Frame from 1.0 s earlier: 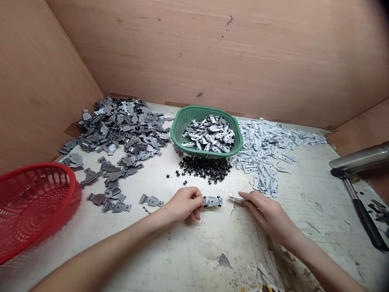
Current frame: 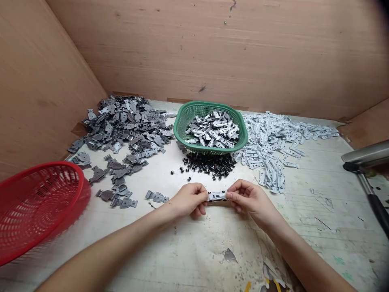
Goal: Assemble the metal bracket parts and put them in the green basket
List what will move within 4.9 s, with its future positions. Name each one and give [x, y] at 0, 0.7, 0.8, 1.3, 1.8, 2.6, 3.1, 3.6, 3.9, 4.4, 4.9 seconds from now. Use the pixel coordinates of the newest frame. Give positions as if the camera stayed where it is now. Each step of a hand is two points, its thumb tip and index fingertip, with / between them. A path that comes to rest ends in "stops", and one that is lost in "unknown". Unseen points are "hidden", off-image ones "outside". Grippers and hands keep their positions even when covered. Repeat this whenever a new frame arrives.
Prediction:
grey metal base plate: [157, 197] [157, 197] [157, 197] [157, 197] [170, 199] [209, 193] [209, 193] [212, 194] stops
left hand: [210, 196]/[207, 200] [212, 192]/[206, 197] [213, 192]/[207, 197] [174, 167]/[168, 168] [162, 200]/[166, 192] [212, 191]/[205, 187] [209, 190]/[204, 188] stops
right hand: [227, 194]/[230, 194] [227, 193]/[230, 200] [227, 193]/[231, 202] [245, 128]/[238, 143] [206, 189]/[203, 193] [218, 192]/[213, 193] [215, 195]/[210, 197] [218, 181]/[215, 184] [220, 178]/[218, 180] [226, 198]/[224, 200] [231, 193]/[231, 195]

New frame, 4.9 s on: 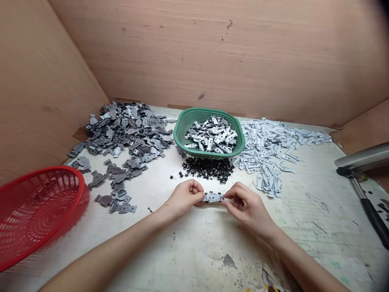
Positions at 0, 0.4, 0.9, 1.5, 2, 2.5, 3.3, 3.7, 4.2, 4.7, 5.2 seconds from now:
grey metal base plate: [213, 197] [213, 196] [212, 198] [212, 198] [213, 197] [215, 199] [213, 202] [213, 202] [216, 161] hidden hidden
light silver slotted strip: hidden hidden [229, 193] [214, 196] [214, 195] [216, 198] [214, 200] [215, 201] [219, 160] hidden hidden
left hand: [206, 196]/[202, 192] [207, 196]/[202, 193] [205, 196]/[202, 193] [206, 196]/[202, 193] [207, 194]/[202, 189] [214, 199]/[210, 196] [217, 203]/[215, 204] [220, 203]/[217, 205] [198, 178]/[195, 163] [148, 164]/[145, 156] [162, 165]/[165, 167]
right hand: [230, 198]/[229, 199] [266, 187]/[255, 183] [240, 191]/[241, 196] [224, 193]/[230, 202] [224, 194]/[223, 201] [221, 196]/[224, 207] [219, 205]/[223, 214] [224, 203]/[228, 212] [230, 165]/[230, 176] [217, 194]/[213, 201] [236, 196]/[233, 201]

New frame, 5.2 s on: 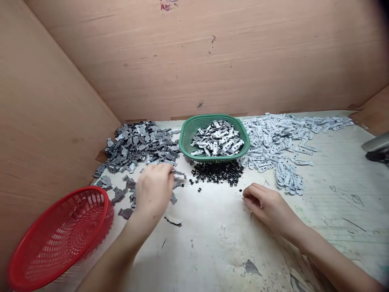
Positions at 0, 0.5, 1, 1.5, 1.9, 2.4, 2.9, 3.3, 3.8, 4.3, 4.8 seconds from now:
grey metal base plate: [177, 173] [225, 203] [222, 209] [228, 206] [230, 209] [230, 207] [232, 207] [231, 206] [219, 191] [210, 180] [221, 198]
left hand: [172, 175]/[175, 176] [224, 200]/[220, 200] [227, 216]/[218, 209] [232, 214]/[227, 207] [231, 209]/[226, 210] [229, 209]/[226, 214] [228, 209]/[223, 214] [225, 209]/[221, 214] [214, 195]/[211, 199] [206, 185]/[203, 189] [220, 199]/[215, 203]
right hand: [248, 197]/[247, 202] [246, 199]/[245, 202] [245, 201]/[243, 205] [237, 209]/[233, 211] [238, 209]/[234, 210] [236, 212]/[231, 213] [241, 211]/[233, 209] [237, 216]/[229, 214] [224, 212]/[223, 215] [217, 199]/[215, 203] [230, 197]/[226, 199]

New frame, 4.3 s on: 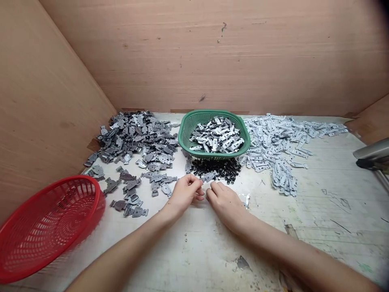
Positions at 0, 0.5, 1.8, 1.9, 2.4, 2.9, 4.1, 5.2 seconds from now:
grey metal base plate: [208, 177] [219, 195] [233, 226] [233, 229] [227, 215] [222, 198] stops
small black roller: hidden [219, 190] [223, 222] [224, 226] [219, 213] [214, 199] [215, 197] hidden
left hand: [203, 181]/[200, 185] [218, 196]/[212, 200] [221, 224]/[219, 224] [221, 228]/[219, 229] [217, 216]/[215, 217] [214, 201]/[211, 204] stops
right hand: [214, 195]/[211, 199] [229, 195]/[224, 197] [212, 184]/[210, 185] [204, 185]/[202, 186] [215, 180]/[213, 182] [239, 190]/[237, 193] [267, 169]/[266, 173] [240, 195]/[248, 202]

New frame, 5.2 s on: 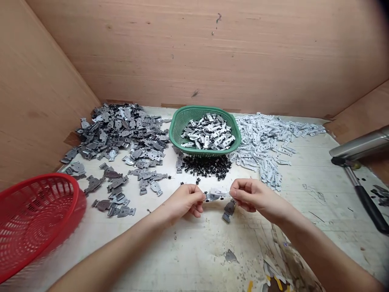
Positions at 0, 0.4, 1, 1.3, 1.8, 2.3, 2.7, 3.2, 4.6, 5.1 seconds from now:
light silver slotted strip: [221, 193] [216, 197] [217, 198] [216, 199] [216, 199] hidden hidden hidden hidden hidden
grey metal base plate: hidden hidden hidden hidden hidden hidden hidden [173, 166] [211, 199] [218, 219]
small black roller: hidden hidden hidden hidden hidden hidden hidden hidden [208, 197] [209, 217]
left hand: [206, 197]/[202, 201] [206, 200]/[202, 203] [210, 198]/[205, 202] [212, 197]/[207, 199] [216, 198]/[210, 199] [174, 171]/[173, 171] [158, 181]/[158, 175] [173, 167]/[173, 172] [208, 199]/[205, 206] [208, 217]/[203, 220]
right hand: [230, 192]/[237, 199] [223, 197]/[233, 201] [226, 195]/[228, 202] [222, 196]/[227, 204] [224, 193]/[219, 203] [226, 134]/[227, 135] [201, 186]/[200, 188] [191, 183]/[188, 186] [214, 202]/[211, 204] [200, 186]/[200, 188]

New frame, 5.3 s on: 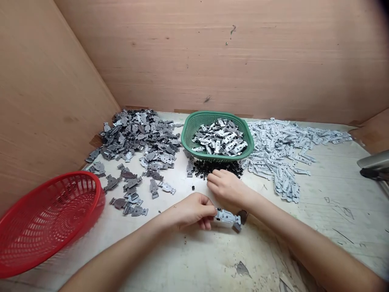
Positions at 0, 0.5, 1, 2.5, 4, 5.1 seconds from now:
grey metal base plate: [227, 217] [227, 220] [225, 214] [225, 207] stops
light silver slotted strip: hidden hidden hidden hidden [256, 182] [227, 203]
small black roller: [218, 214] [218, 216] [217, 212] [217, 207] [216, 203] hidden
left hand: [216, 215]/[213, 219] [215, 218]/[212, 220] [215, 213]/[212, 215] [215, 207]/[214, 211] stops
right hand: [213, 189]/[214, 193] [212, 193]/[211, 192] [239, 189]/[236, 190] [239, 209]/[238, 207] [266, 184]/[263, 187] [235, 200]/[239, 199]

